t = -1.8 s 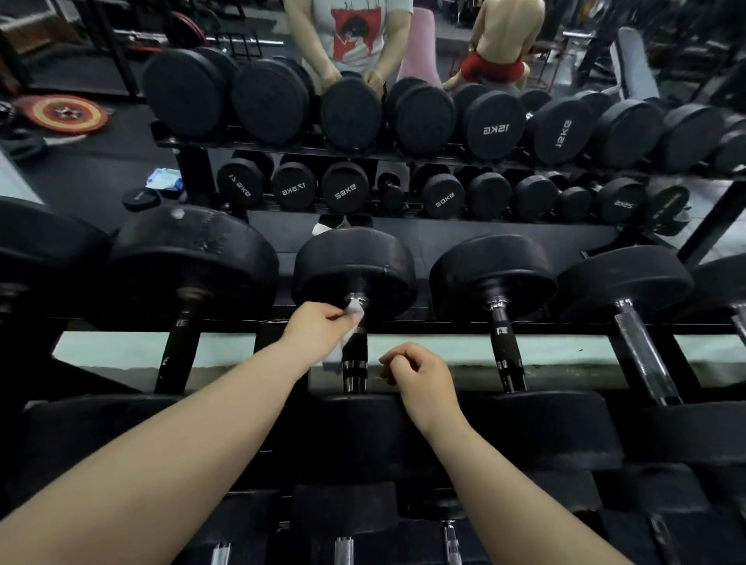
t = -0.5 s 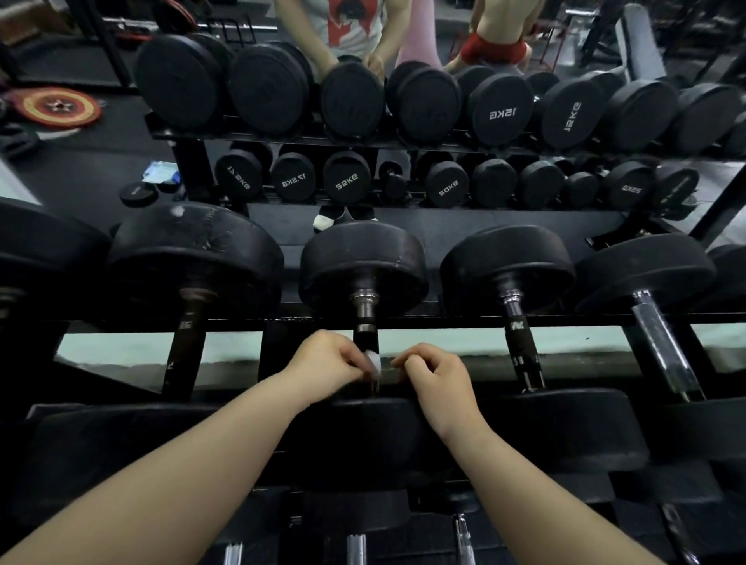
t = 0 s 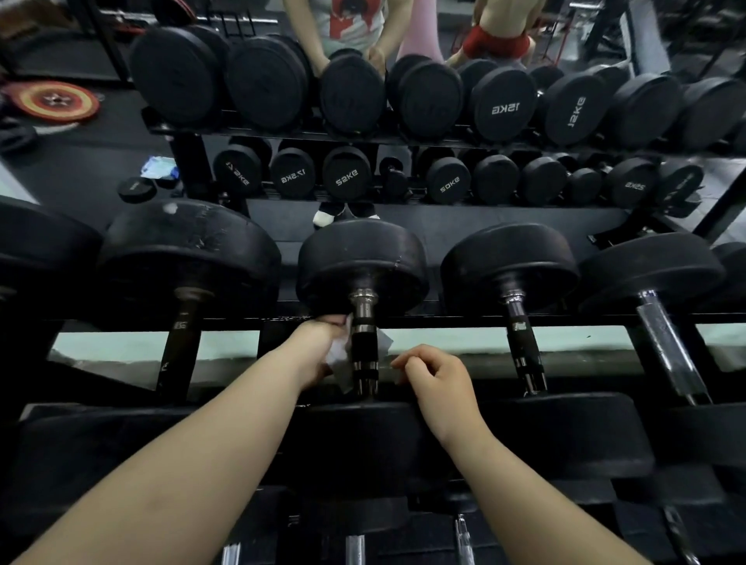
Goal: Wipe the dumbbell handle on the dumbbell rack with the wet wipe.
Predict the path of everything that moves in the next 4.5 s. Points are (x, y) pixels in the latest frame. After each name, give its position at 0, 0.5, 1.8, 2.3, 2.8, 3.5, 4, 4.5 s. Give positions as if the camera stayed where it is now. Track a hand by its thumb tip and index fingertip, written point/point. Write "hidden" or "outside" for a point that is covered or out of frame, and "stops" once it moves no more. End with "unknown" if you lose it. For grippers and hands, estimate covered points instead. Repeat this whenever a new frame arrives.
white wet wipe: (345, 352) (378, 349) (506, 395) (599, 304) (524, 344) (518, 350) (567, 328) (548, 336)
left hand: (349, 329)/(357, 324) (342, 353)/(360, 321) (483, 401)/(513, 393) (614, 405)/(576, 398) (582, 396)/(587, 392) (578, 395)/(568, 397) stops
right hand: (405, 361)/(388, 371) (408, 358)/(390, 370) (501, 375)/(494, 368) (608, 299)/(596, 298) (537, 343)/(512, 331) (534, 343)/(505, 339) (566, 312)/(555, 316) (536, 332)/(545, 340)

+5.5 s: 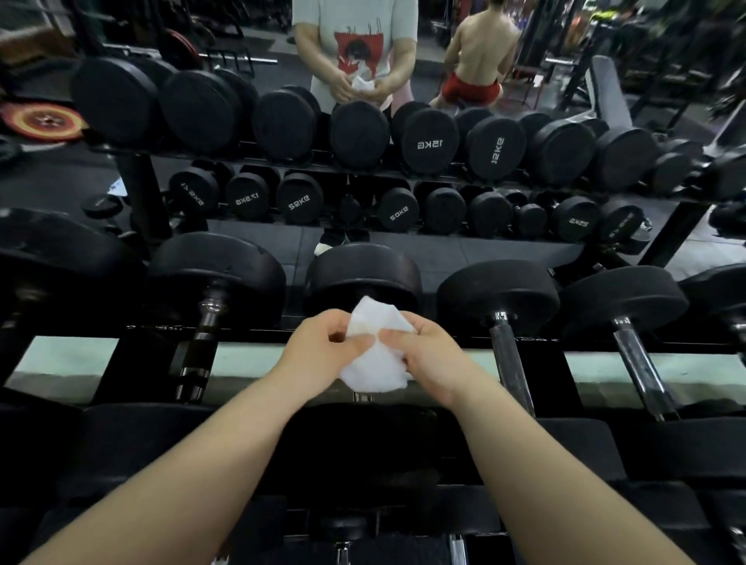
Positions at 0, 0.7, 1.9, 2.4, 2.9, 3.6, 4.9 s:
white wet wipe: (374, 347) (347, 330) (354, 359) (348, 358) (344, 370) (337, 361) (571, 363)
left hand: (371, 334)/(369, 329) (356, 315)/(356, 319) (359, 348)/(352, 352) (356, 344)/(354, 337) (342, 366)/(352, 346) (337, 355)/(334, 330) (558, 425)/(541, 400)
right hand: (375, 333)/(367, 320) (408, 373)/(395, 380) (408, 373)/(393, 382) (407, 373)/(393, 380) (407, 373)/(394, 382) (405, 368)/(394, 370) (586, 352)/(569, 352)

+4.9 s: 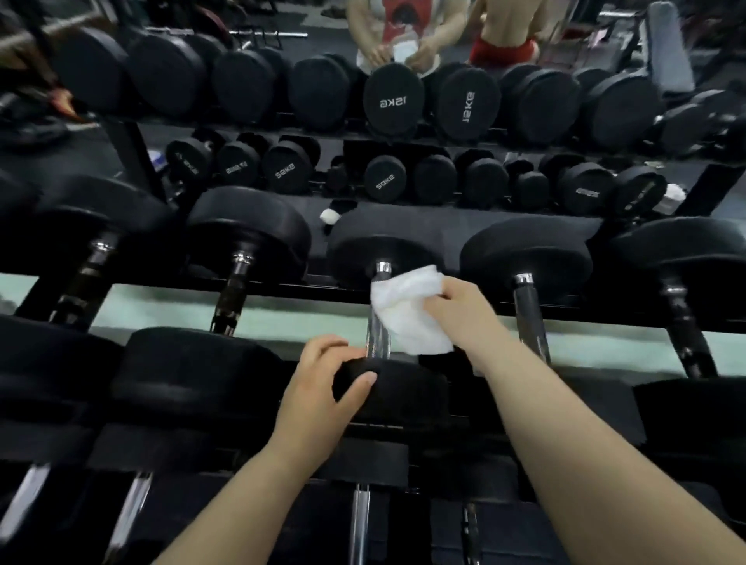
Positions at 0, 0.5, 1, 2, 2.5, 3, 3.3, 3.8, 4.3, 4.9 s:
white wet wipe: (408, 309) (371, 309) (361, 310) (364, 298) (385, 290) (390, 293) (388, 325) (393, 317) (335, 312) (369, 294)
left hand: (369, 367)/(365, 343) (380, 369)/(369, 347) (373, 371)/(368, 351) (373, 371)/(366, 342) (373, 369)/(366, 339) (374, 369)/(369, 342) (381, 375)/(367, 339) (380, 364)/(379, 339) (320, 308)/(316, 311) (372, 272)/(376, 286)
right hand: (428, 298)/(405, 296) (395, 295)/(390, 274) (367, 308)/(367, 312) (368, 300)/(368, 313) (391, 295)/(386, 291) (391, 291)/(389, 288) (386, 326)/(387, 322) (391, 321)/(393, 322) (402, 323)/(390, 323) (420, 339)/(400, 349)

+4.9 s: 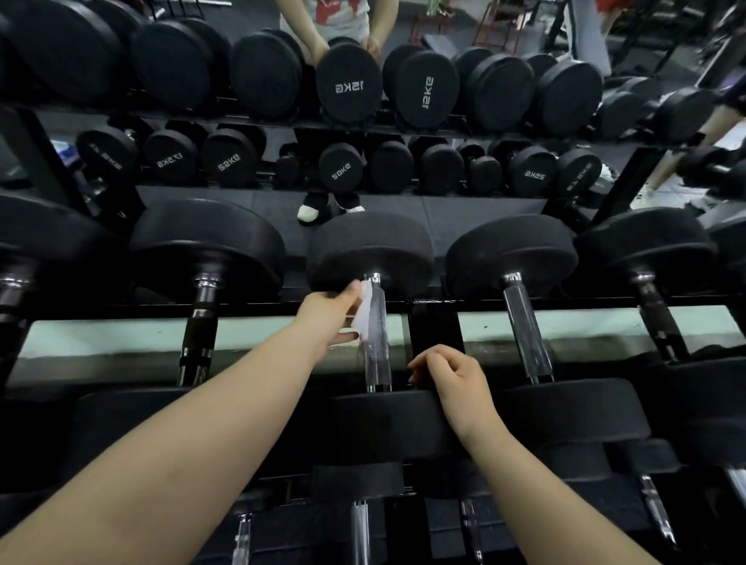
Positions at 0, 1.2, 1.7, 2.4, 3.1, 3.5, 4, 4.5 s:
white wet wipe: (361, 310) (366, 323) (361, 323) (353, 365) (354, 349) (332, 337) (470, 367) (593, 282)
left hand: (362, 286)/(368, 301) (368, 319)/(365, 306) (364, 308)/(379, 305) (349, 350)/(368, 347) (351, 339)/(370, 331) (318, 331)/(339, 311) (439, 342)/(448, 329) (565, 386)/(575, 378)
right hand: (425, 357)/(409, 373) (423, 359)/(409, 375) (426, 358)/(410, 373) (428, 358)/(411, 372) (428, 359)/(412, 375) (433, 348)/(417, 346) (466, 358)/(457, 339) (604, 283)/(597, 284)

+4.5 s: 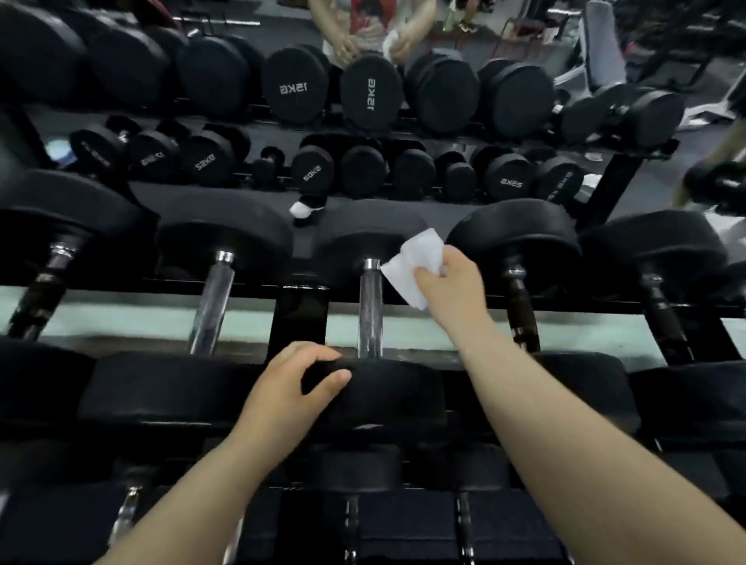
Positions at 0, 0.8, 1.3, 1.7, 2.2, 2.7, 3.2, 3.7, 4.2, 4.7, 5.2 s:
white wet wipe: (414, 266) (358, 289) (354, 297) (358, 325) (363, 344) (363, 334) (379, 300) (379, 292) (372, 316) (333, 305) (350, 293)
left hand: (348, 365)/(347, 355) (358, 363)/(336, 362) (359, 366)/(334, 359) (360, 364)/(334, 362) (358, 363)/(335, 360) (357, 365)/(338, 361) (381, 373)/(339, 364) (353, 375)/(338, 367) (363, 321)/(367, 266) (331, 295)/(325, 297) (366, 293)/(360, 291)
right hand: (423, 267)/(420, 268) (362, 293)/(354, 274) (358, 295)/(355, 291) (360, 320)/(353, 318) (367, 331)/(355, 333) (371, 317)/(358, 318) (389, 298)/(384, 293) (383, 282)/(386, 288) (369, 318)/(370, 309) (400, 331)/(387, 337) (401, 333)/(383, 340)

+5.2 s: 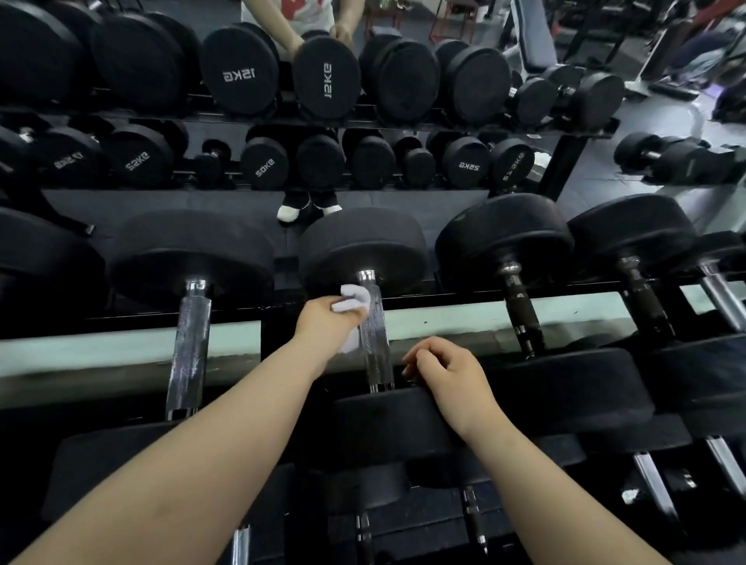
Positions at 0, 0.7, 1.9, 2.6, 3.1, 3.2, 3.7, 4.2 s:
white wet wipe: (352, 312) (348, 357) (353, 372) (468, 355) (622, 296) (606, 295) (513, 323) (514, 323)
left hand: (367, 308)/(364, 310) (362, 311)/(364, 324) (355, 355)/(373, 351) (442, 327)/(468, 319) (595, 359)/(618, 354) (593, 364)/(616, 355) (611, 367)/(590, 344) (616, 366)/(587, 346)
right hand: (417, 352)/(403, 365) (416, 354)/(403, 369) (422, 352)/(411, 371) (473, 340)/(469, 335) (636, 288)/(620, 292) (605, 279)/(630, 292) (523, 332)/(513, 329) (525, 330)/(520, 331)

